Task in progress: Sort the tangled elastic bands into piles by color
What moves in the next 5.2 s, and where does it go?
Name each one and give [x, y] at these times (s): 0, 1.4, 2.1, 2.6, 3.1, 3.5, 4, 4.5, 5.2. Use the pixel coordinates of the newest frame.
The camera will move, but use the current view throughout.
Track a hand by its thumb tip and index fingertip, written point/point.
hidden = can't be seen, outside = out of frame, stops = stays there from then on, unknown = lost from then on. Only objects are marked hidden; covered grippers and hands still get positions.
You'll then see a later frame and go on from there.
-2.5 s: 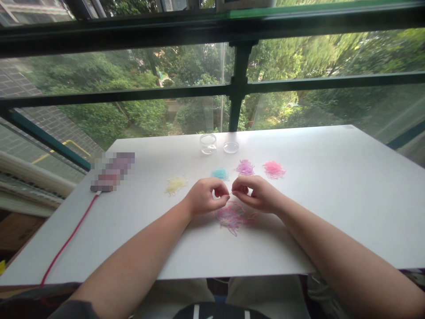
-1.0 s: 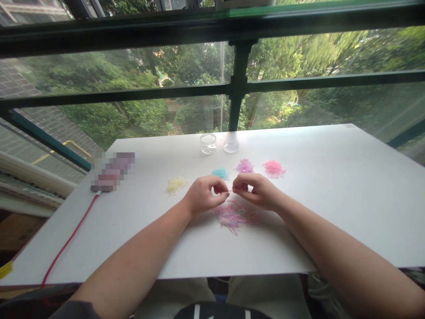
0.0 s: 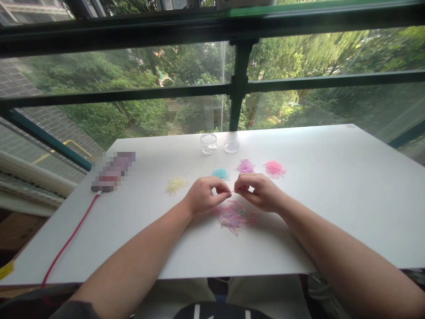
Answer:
pink elastic band: [233, 193] [232, 188] [279, 161] [277, 164] hidden hidden hidden hidden hidden
left hand: [229, 194]/[229, 196] [227, 191]/[227, 193] [225, 191]/[225, 193] [224, 190]/[224, 193] [226, 199]/[228, 196] [228, 204]/[228, 204] [227, 200]/[226, 201] stops
right hand: [241, 191]/[238, 195] [239, 189]/[236, 191] [280, 161]/[276, 163] [283, 165]/[277, 164] [255, 174]/[249, 176] [245, 193]/[238, 195] [241, 200]/[237, 200] [238, 200]/[235, 200] [242, 193]/[241, 195]

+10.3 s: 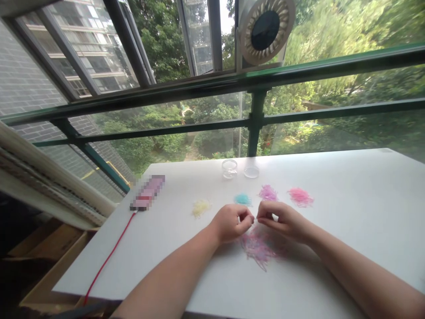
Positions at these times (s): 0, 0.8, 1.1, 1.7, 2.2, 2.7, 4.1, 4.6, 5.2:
pinkish-purple elastic band: [256, 220] [257, 222] [257, 223] [259, 222] [260, 222] [260, 223] [260, 221] [260, 223] [267, 207]
right hand: [259, 219]/[263, 224] [264, 222]/[266, 225] [262, 224]/[263, 225] [264, 222]/[266, 225] [262, 223]/[264, 225] [264, 223]/[263, 221] [263, 220]/[266, 225] [264, 220]/[268, 226] [273, 207]/[273, 210]

